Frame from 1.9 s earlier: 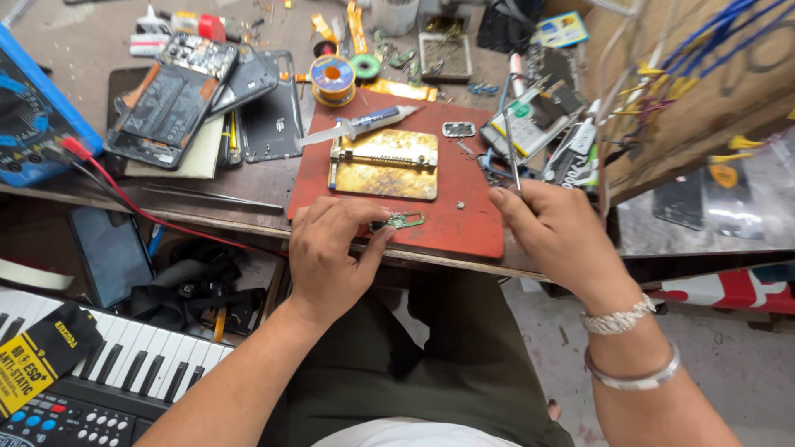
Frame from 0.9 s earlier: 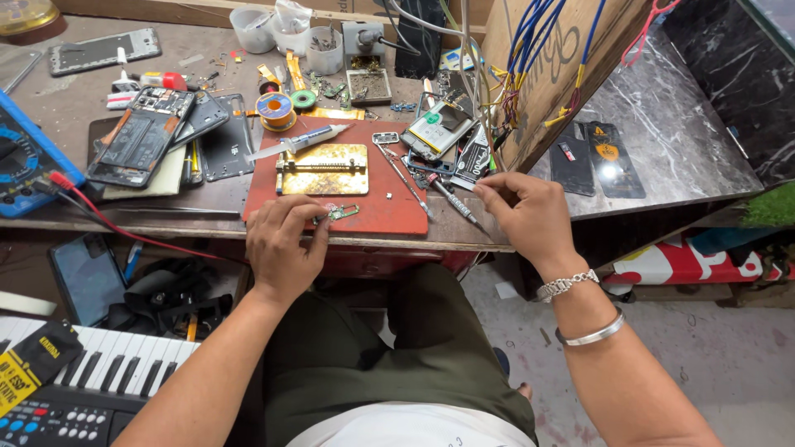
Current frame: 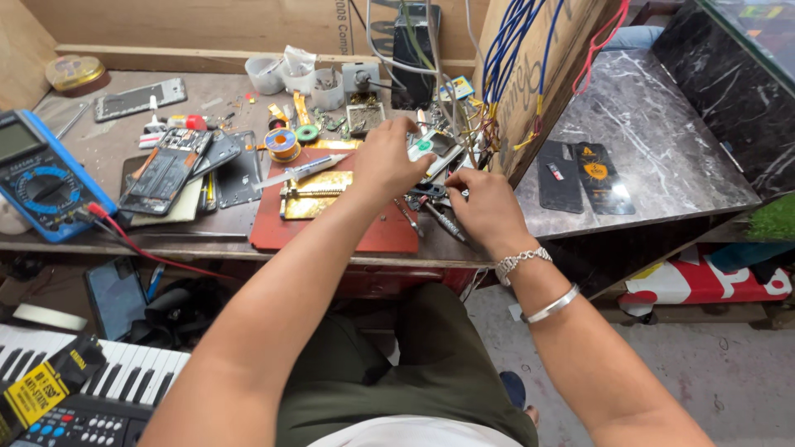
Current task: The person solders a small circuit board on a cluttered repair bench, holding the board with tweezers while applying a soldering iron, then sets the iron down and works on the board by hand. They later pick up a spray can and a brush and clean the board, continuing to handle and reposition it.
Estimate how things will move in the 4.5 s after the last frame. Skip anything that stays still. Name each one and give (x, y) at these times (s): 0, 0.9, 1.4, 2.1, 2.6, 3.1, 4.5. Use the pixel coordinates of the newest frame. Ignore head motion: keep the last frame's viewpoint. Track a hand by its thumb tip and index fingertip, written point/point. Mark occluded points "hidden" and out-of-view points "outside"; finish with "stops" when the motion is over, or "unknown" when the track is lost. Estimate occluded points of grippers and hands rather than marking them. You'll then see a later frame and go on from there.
blue-handled brush: hidden hidden hidden (458, 173) (448, 159) (436, 142) (572, 275)
pink and white toothbrush: hidden hidden hidden hidden (429, 131) (431, 144) (488, 206)
opened phone with silver battery: (435, 151) (444, 139) (431, 123) (419, 110) (413, 104) (409, 106) hidden
left hand: (448, 149)/(423, 115) (467, 155)/(431, 112) (451, 140)/(416, 105) (438, 128)/(401, 89) (427, 124)/(385, 84) (427, 128)/(389, 93) (469, 143)/(440, 111)
right hand: (449, 188)/(447, 181) (461, 200)/(461, 193) (426, 188)/(428, 184) (458, 193)/(459, 174) (433, 174)/(442, 166) (427, 161)/(444, 148) (516, 271)/(545, 288)

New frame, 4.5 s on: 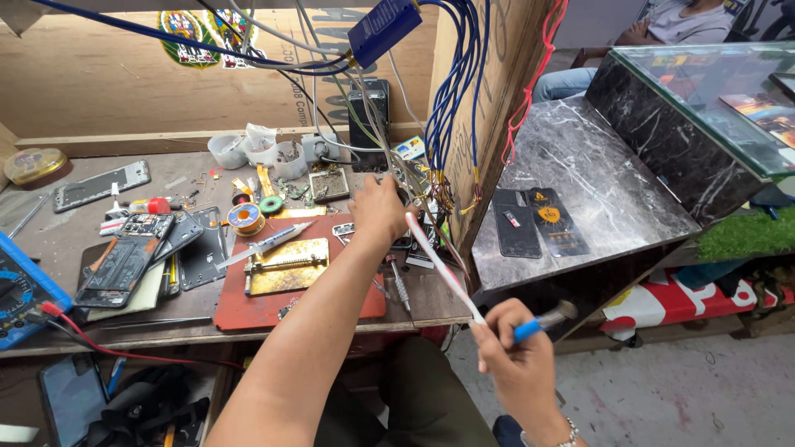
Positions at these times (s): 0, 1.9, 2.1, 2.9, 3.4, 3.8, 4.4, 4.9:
blue-handled brush: (532, 328) hidden hidden (398, 245) (364, 266) (333, 254) (290, 174) (281, 167)
yellow spray can: hidden outside outside (123, 207) (124, 304) (141, 287) stops
pink and white toothbrush: (443, 269) hidden hidden hidden (489, 260) stops
left hand: (423, 205)/(393, 177) outside outside (28, 174)/outside (104, 306)/(25, 257) (125, 286)/(46, 235) (134, 256)/(60, 221) (126, 253)/(69, 228)
right hand: (480, 329)/(509, 344) (521, 238)/(509, 208) (530, 226)/(515, 199) (402, 246)/(374, 232) (360, 266)/(339, 252) (323, 261)/(309, 244) (277, 177)/(268, 172) (268, 172)/(257, 166)

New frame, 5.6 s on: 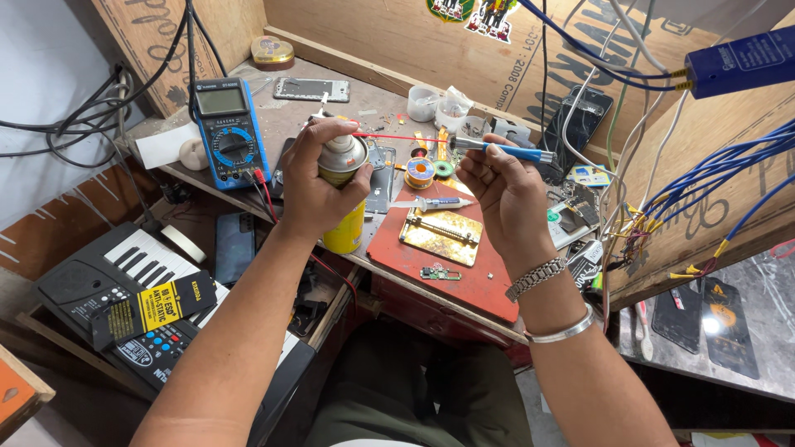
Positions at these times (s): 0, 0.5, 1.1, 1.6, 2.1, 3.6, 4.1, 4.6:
blue-handled brush: (509, 150) (526, 171) (478, 291) (470, 293) (474, 292) (476, 291) stops
left hand: (365, 166)/(350, 130) (356, 176)/(332, 129) (429, 278)/(429, 247) (429, 277)/(423, 255) stops
right hand: (498, 150)/(487, 139) (511, 174)/(502, 161) (458, 283)/(463, 273) (455, 284)/(457, 272) (457, 281)/(457, 272) (455, 285)/(454, 273) (460, 277)/(463, 275) (460, 273)/(458, 271)

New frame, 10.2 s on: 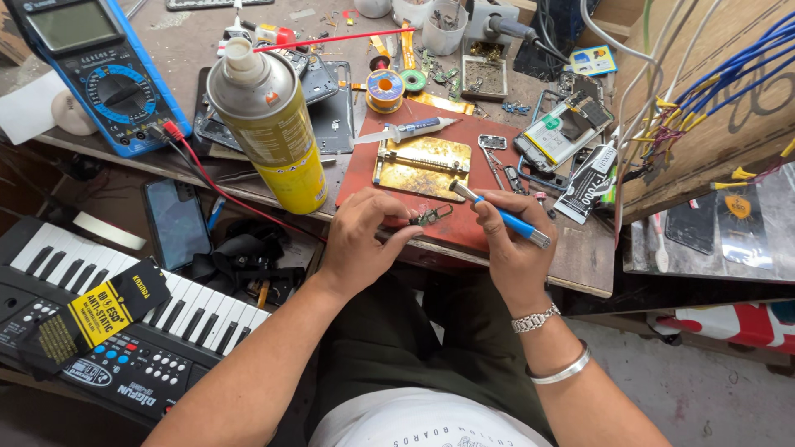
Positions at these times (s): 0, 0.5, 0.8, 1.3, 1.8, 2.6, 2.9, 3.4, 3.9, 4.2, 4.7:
small green circuit board: (430, 216) (441, 227) (445, 224) (441, 228) (441, 228) (441, 228) (441, 228) (441, 228) (443, 223) stops
blue-handled brush: (506, 217) (504, 217) (506, 220) (540, 102) (504, 68) (504, 72) (498, 71) (532, 199) (492, 243) (491, 246) (499, 239)
yellow spray can: (270, 130) (270, 130) (270, 130) (270, 130) (281, 132) (283, 131) (285, 132) (269, 130) stops
left hand: (418, 226)/(401, 216) (428, 232)/(420, 227) (435, 229)/(423, 220) (308, 100)/(219, 40) (306, 84)/(257, 38) (307, 81)/(261, 49) (312, 78)/(263, 39) (410, 219)/(410, 202) (427, 226)/(427, 213) (428, 226)/(421, 210) (430, 226)/(420, 212)
right hand: (481, 207)/(486, 199) (476, 213)/(488, 202) (479, 213)/(492, 201) (525, 92)/(508, 88) (486, 49)/(473, 54) (488, 53)/(470, 59) (488, 52)/(467, 57) (491, 196)/(488, 179) (464, 237)/(465, 227) stops

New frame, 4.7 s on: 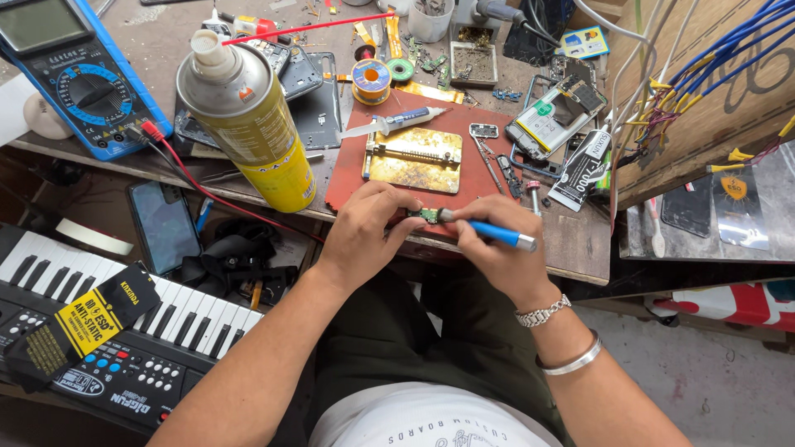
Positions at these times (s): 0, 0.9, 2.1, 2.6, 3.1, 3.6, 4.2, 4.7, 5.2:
blue-handled brush: (492, 231) (480, 240) (483, 228) (488, 232) (491, 237) (488, 234) (495, 229) (502, 230) (507, 223)
right hand: (458, 231)/(455, 221) (456, 231)/(451, 221) (454, 228)/(450, 220) (461, 226)/(458, 218) (461, 230)/(457, 222) (460, 233)/(458, 224) (465, 224)/(461, 219) (471, 222)/(469, 216) (476, 213)/(482, 200)

